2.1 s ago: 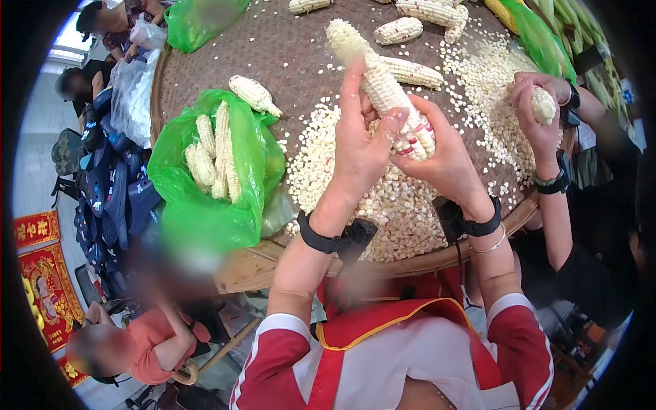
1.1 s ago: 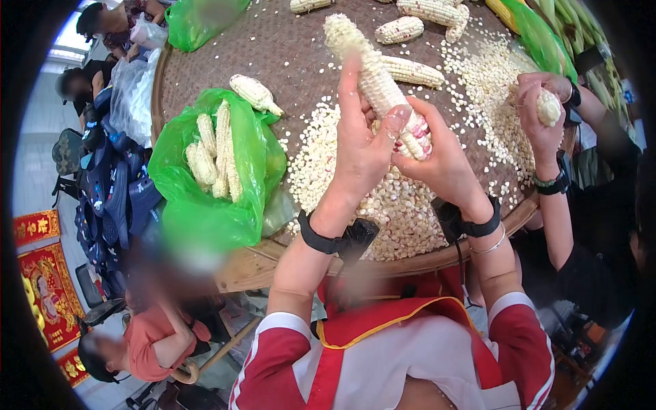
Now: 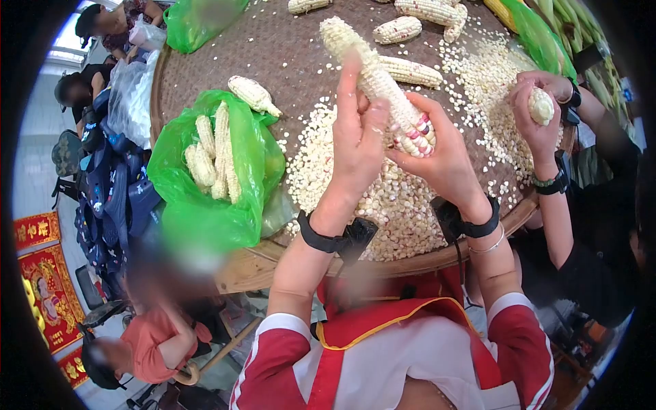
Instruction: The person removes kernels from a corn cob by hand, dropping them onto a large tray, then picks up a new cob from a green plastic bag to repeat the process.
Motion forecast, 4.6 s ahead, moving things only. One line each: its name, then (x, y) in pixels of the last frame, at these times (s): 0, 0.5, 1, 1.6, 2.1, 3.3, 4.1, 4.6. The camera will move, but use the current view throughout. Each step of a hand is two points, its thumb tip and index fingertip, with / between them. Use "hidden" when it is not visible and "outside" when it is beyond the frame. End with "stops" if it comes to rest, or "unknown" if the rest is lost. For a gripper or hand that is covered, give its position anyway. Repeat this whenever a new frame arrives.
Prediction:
left hand: (400, 109)/(350, 55) (389, 105)/(330, 58) (385, 105)/(341, 56) (403, 115)/(336, 58) (395, 108)/(330, 57) (397, 117)/(357, 58) (404, 120)/(359, 55) (400, 116)/(357, 53)

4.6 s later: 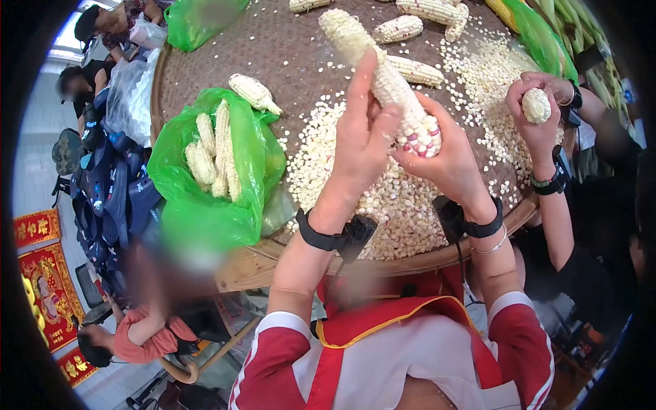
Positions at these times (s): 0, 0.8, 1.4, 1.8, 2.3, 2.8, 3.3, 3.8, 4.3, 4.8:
partly shelled white corn cob: (382, 82) (384, 81) (390, 81) (392, 79) (390, 79) (387, 81) (384, 84) (383, 88) (380, 77) (363, 79)
left hand: (405, 115)/(363, 53) (402, 116)/(364, 58) (416, 128)/(391, 66) (409, 121)/(380, 58) (413, 128)/(390, 70) (405, 112)/(387, 70) (402, 113)/(382, 65) (412, 126)/(400, 78) (393, 112)/(393, 72) (377, 117)/(342, 64)
right hand: (398, 153)/(409, 99) (397, 156)/(408, 103) (405, 154)/(415, 101) (402, 150)/(413, 97) (408, 141)/(418, 90) (401, 147)/(414, 93) (399, 152)/(409, 100) (399, 157)/(405, 107) (411, 129)/(404, 99) (401, 110)/(389, 110)

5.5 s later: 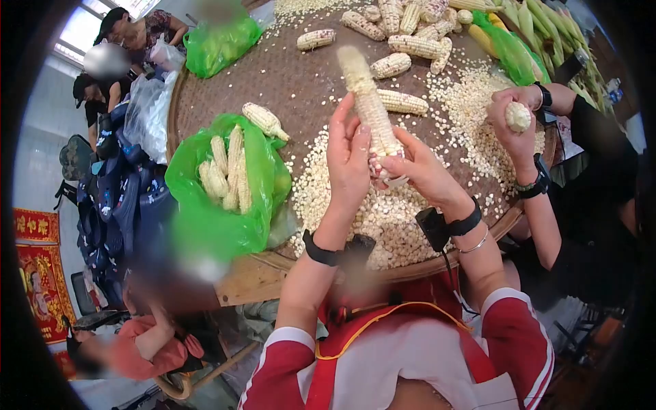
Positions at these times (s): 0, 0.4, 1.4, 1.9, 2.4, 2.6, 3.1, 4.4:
partly shelled white corn cob: (371, 111) (392, 90) (379, 101) (375, 106) stops
left hand: (367, 128)/(350, 95) (371, 128)/(368, 114) (390, 129)/(348, 90) (388, 131)/(343, 86) (401, 147)/(358, 87) (387, 135)/(350, 85) (389, 135)/(358, 88) (383, 130)/(368, 91)
right hand: (384, 157)/(374, 131) (398, 152)/(403, 111) (389, 161)/(396, 119) (389, 164)/(395, 119) (390, 158)/(399, 115) (388, 160)/(397, 117) (386, 167)/(390, 125) (414, 126)/(387, 125)

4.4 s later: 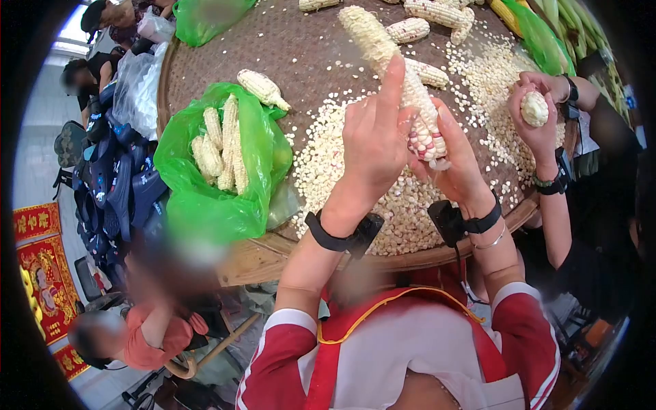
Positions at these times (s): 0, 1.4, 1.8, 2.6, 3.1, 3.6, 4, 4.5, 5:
left hand: (407, 109)/(392, 60) (435, 120)/(366, 50) (436, 120)/(382, 50) (407, 103)/(398, 60) (431, 121)/(411, 66) (423, 110)/(401, 60) (423, 113)/(397, 57) (430, 118)/(397, 56) (439, 128)/(415, 67)
right hand: (445, 107)/(410, 101) (460, 103)/(412, 98) (470, 107)/(420, 91) (453, 101)/(418, 91) (467, 105)/(420, 90) (464, 112)/(423, 89) (452, 101)/(420, 85) (447, 103)/(415, 97) (453, 100)/(422, 90)

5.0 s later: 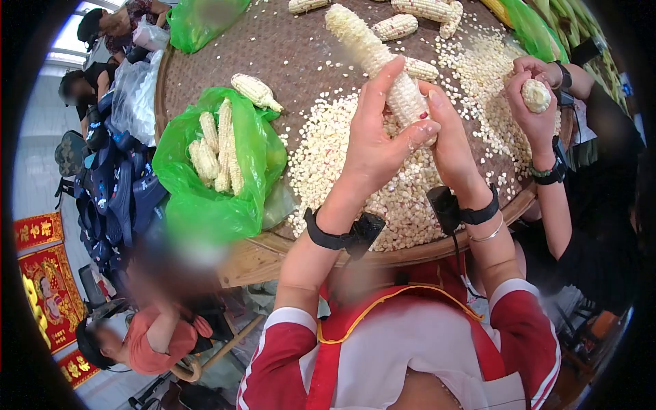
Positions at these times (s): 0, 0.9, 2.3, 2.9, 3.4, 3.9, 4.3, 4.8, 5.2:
left hand: (422, 119)/(395, 60) (396, 100)/(382, 61) (408, 107)/(392, 63) (393, 94)/(380, 56) (408, 108)/(392, 67) (396, 98)/(394, 65) (413, 106)/(407, 68) (414, 113)/(408, 74) (408, 107)/(407, 70)

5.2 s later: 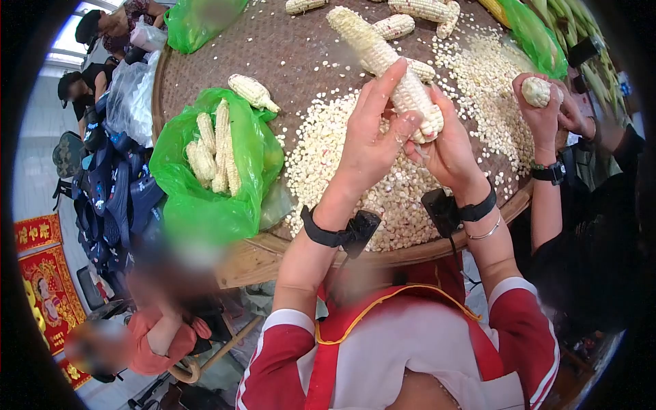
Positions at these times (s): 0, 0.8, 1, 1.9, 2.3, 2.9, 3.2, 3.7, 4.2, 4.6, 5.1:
left hand: (404, 107)/(403, 70) (414, 113)/(400, 71) (402, 103)/(394, 65) (412, 113)/(404, 71) (402, 104)/(403, 70) (413, 115)/(408, 74) (395, 103)/(394, 68) (395, 103)/(389, 64) (405, 108)/(404, 78) (402, 108)/(405, 77) (415, 113)/(400, 72)
right hand: (437, 88)/(403, 92) (438, 88)/(403, 78) (437, 88)/(397, 81) (444, 88)/(409, 76) (444, 90)/(402, 80) (432, 98)/(402, 86) (445, 87)/(403, 82) (434, 94)/(407, 76) (432, 97)/(400, 85) (430, 102)/(405, 86) (423, 102)/(403, 81)

